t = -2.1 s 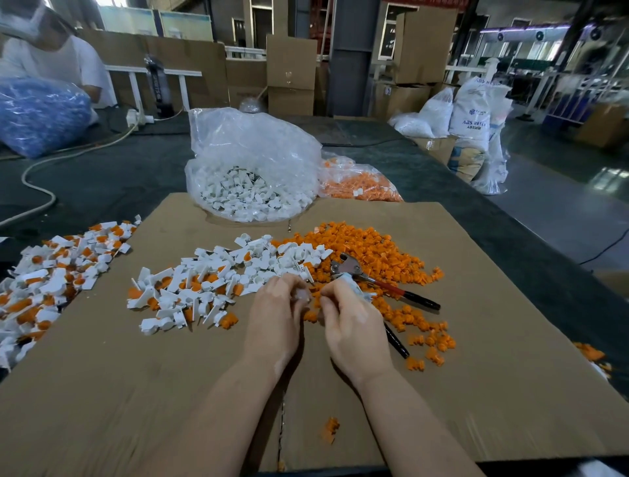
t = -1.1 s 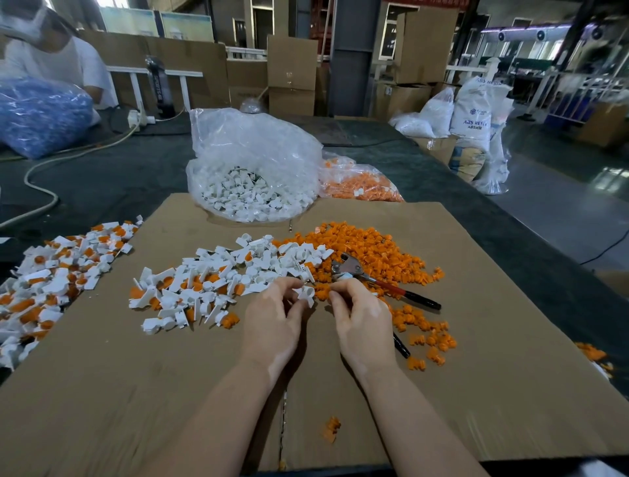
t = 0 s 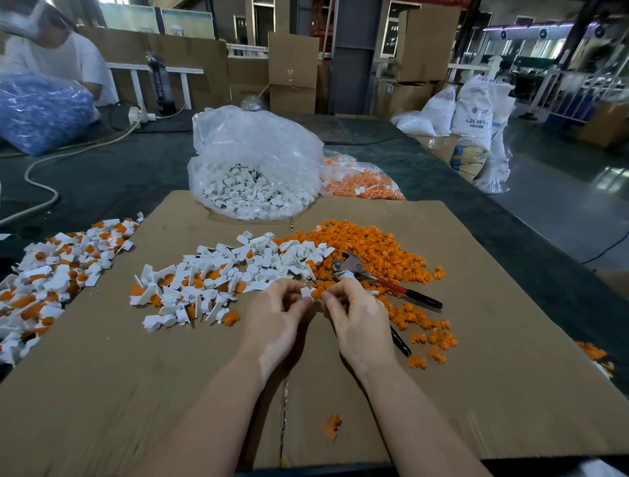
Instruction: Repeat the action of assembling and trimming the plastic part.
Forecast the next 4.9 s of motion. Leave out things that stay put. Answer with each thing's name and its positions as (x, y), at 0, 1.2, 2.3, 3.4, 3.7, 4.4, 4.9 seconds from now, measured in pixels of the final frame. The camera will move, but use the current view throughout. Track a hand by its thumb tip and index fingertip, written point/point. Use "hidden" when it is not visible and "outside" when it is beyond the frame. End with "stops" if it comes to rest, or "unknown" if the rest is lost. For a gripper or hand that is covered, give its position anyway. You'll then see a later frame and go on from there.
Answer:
pliers with red and black handles: (374, 282) (374, 282) (360, 279) (336, 304) (336, 302) (354, 283) (359, 277)
white plastic part: (306, 292) (304, 293) (295, 281) (288, 277) (289, 277) (293, 282) (304, 290)
orange plastic part: (317, 293) (312, 297) (304, 284) (295, 280) (296, 280) (300, 287) (306, 296)
left hand: (309, 295)/(309, 287) (304, 293)/(308, 287) (304, 281)/(302, 283) (294, 281)/(297, 280) (294, 282)/(298, 281) (294, 280)/(293, 277) (296, 280)/(307, 273)
right hand: (324, 292)/(324, 296) (314, 297)/(306, 281) (352, 280)/(371, 283) (326, 298)/(343, 325) (315, 298)/(340, 314) (335, 285)/(361, 278) (325, 291)/(329, 269)

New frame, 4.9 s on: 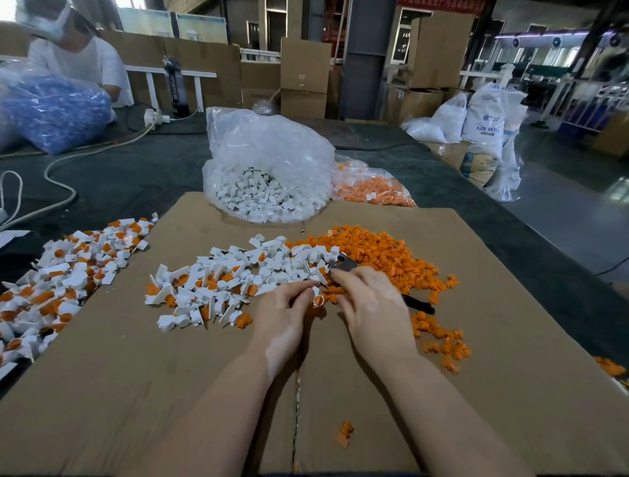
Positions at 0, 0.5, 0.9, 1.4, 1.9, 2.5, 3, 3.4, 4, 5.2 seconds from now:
left hand: (308, 285)/(319, 278) (324, 309)/(328, 283) (329, 308)/(333, 286) (327, 309)/(330, 287) (328, 306)/(327, 285) (278, 288)/(280, 267) (283, 292)/(273, 262) (309, 296)/(321, 281) (322, 296)/(322, 299) (319, 298)/(313, 296)
right hand: (337, 297)/(342, 275) (331, 299)/(328, 292) (327, 305)/(331, 307) (328, 312)/(336, 315) (330, 304)/(326, 302) (346, 305)/(336, 297) (337, 314)/(326, 294) (329, 323)/(330, 320) (334, 303)/(337, 308) (336, 303)/(337, 308)

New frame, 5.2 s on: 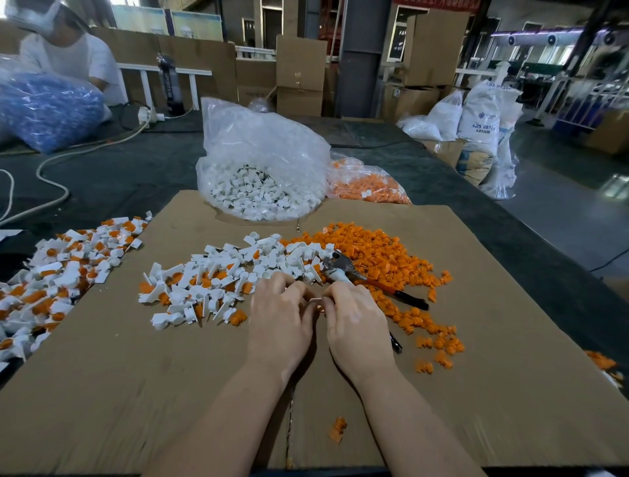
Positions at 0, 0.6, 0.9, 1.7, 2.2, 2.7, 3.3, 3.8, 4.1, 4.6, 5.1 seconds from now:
pliers with red and black handles: (365, 281) (365, 281) (365, 281) (365, 281) (365, 281) (365, 281) (365, 281) (365, 281) (363, 287) (358, 287) (341, 297)
white plastic part: (314, 300) (317, 302) (313, 297) (311, 297) (308, 295) (307, 297) (308, 294) (307, 293) (306, 291) (303, 285) (294, 270)
orange plastic part: (320, 307) (324, 305) (324, 296) (319, 300) (317, 298) (316, 299) (318, 298) (317, 296) (317, 296) (312, 289) (300, 276)
left hand: (314, 295)/(307, 293) (317, 295)/(315, 293) (307, 291)/(317, 285) (306, 292)/(312, 284) (306, 290)/(315, 285) (305, 291)/(315, 285) (313, 292)/(314, 285) (310, 290)/(310, 282) (310, 288)/(310, 282) (307, 285)/(306, 278) (296, 268)/(296, 267)
right hand: (330, 300)/(331, 305) (333, 296)/(332, 301) (329, 296)/(328, 296) (322, 300)/(333, 309) (314, 300)/(323, 301) (319, 302)/(314, 288) (321, 303)/(315, 291) (322, 298)/(330, 279) (346, 297)/(378, 270) (345, 287)/(366, 284) (330, 296)/(347, 316)

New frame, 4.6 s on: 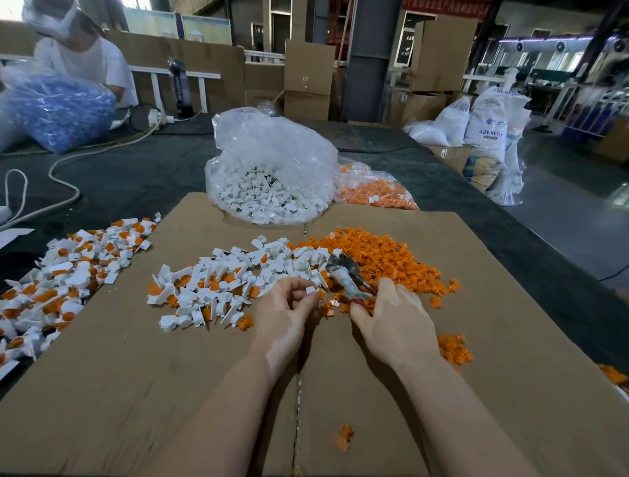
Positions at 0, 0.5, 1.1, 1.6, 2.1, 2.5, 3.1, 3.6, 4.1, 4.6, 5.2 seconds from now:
pliers with red and black handles: (366, 293) (350, 304) (348, 306) (371, 296) (370, 294) (376, 293) stops
white plastic part: (311, 290) (302, 275) (300, 276) (312, 289) (312, 295) (317, 301) (316, 302) hidden hidden hidden hidden
orange plastic part: (319, 294) (308, 281) (307, 283) (315, 296) (314, 302) (318, 308) (321, 307) hidden hidden hidden hidden
left hand: (314, 290)/(314, 283) (304, 273)/(304, 272) (303, 275)/(305, 272) (304, 285)/(309, 276) (303, 287)/(312, 279) (311, 293)/(320, 284) (322, 304)/(326, 285) (276, 296)/(274, 261) (309, 295)/(308, 278) (309, 297)/(309, 281) (316, 286)/(322, 271)
right hand: (352, 293)/(374, 290) (338, 302)/(356, 323) (339, 316)/(352, 317) (360, 302)/(378, 287) (357, 302)/(359, 290) (326, 307)/(320, 295) (333, 307)/(330, 303) (335, 315)/(335, 317) (330, 316)/(336, 318) (328, 318)/(331, 319) (330, 325)/(329, 320)

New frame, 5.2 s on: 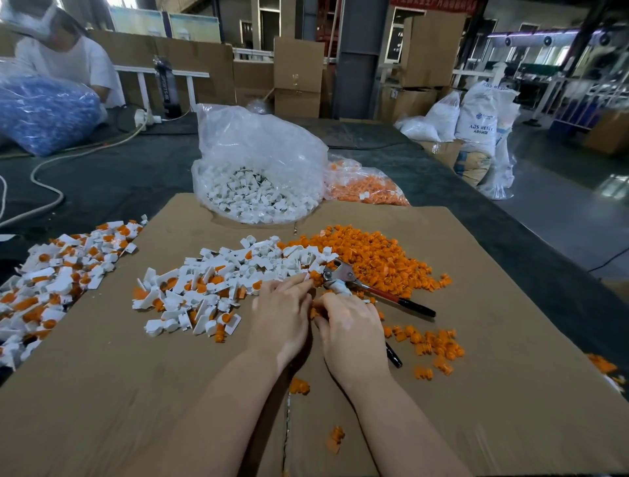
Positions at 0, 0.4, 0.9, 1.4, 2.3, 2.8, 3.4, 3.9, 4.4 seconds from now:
white plastic part: (295, 295) (295, 294) (300, 300) (308, 297) (312, 302) (304, 295) stops
left hand: (306, 285)/(312, 269) (296, 293)/(300, 268) (303, 297)/(306, 285) (309, 297)/(310, 294) (315, 304)/(314, 306) (304, 294)/(308, 292) (308, 296)/(314, 291) stops
right hand: (321, 324)/(320, 319) (324, 304)/(316, 300) (331, 321)/(317, 302) (317, 306)/(318, 294) (322, 310)/(329, 320) (311, 306)/(319, 296) (316, 303)/(312, 289) (320, 300)/(318, 285) (315, 302)/(311, 285)

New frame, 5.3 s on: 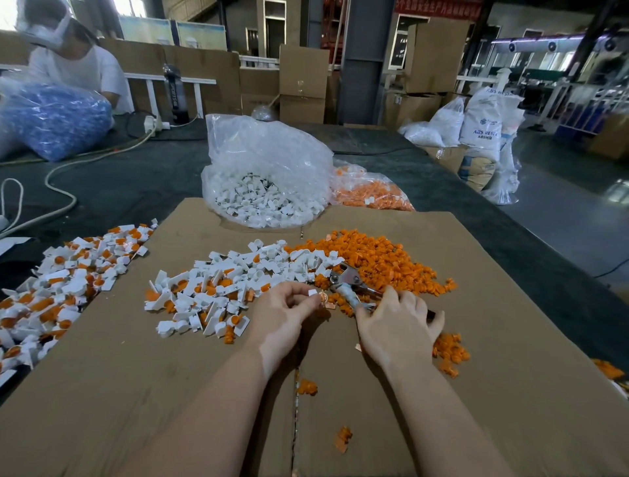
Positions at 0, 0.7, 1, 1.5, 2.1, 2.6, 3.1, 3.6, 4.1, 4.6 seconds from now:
pliers with red and black handles: (369, 297) (352, 300) (349, 303) (346, 308) (344, 309) (381, 298) stops
white plastic part: (313, 293) (307, 280) (300, 279) (298, 279) (297, 280) (314, 294) (320, 300) (321, 303) (322, 305) hidden
orange plastic part: (322, 297) (314, 287) (308, 285) (305, 286) (304, 288) (316, 301) (323, 309) (324, 310) (323, 312) hidden
left hand: (319, 293)/(317, 292) (312, 279)/(309, 277) (305, 278)/(305, 276) (302, 279)/(303, 279) (301, 280)/(304, 280) (308, 285)/(315, 277) (313, 295)/(323, 286) (332, 314)/(330, 291) (333, 314)/(332, 291) (275, 297)/(274, 273)
right hand: (362, 296)/(385, 286) (341, 295)/(348, 315) (340, 298)/(347, 318) (338, 302)/(341, 323) (320, 299)/(337, 315) (359, 298)/(391, 289) (332, 306)/(329, 304) (334, 310)/(329, 302) (330, 311)/(325, 309) (358, 310)/(347, 299)

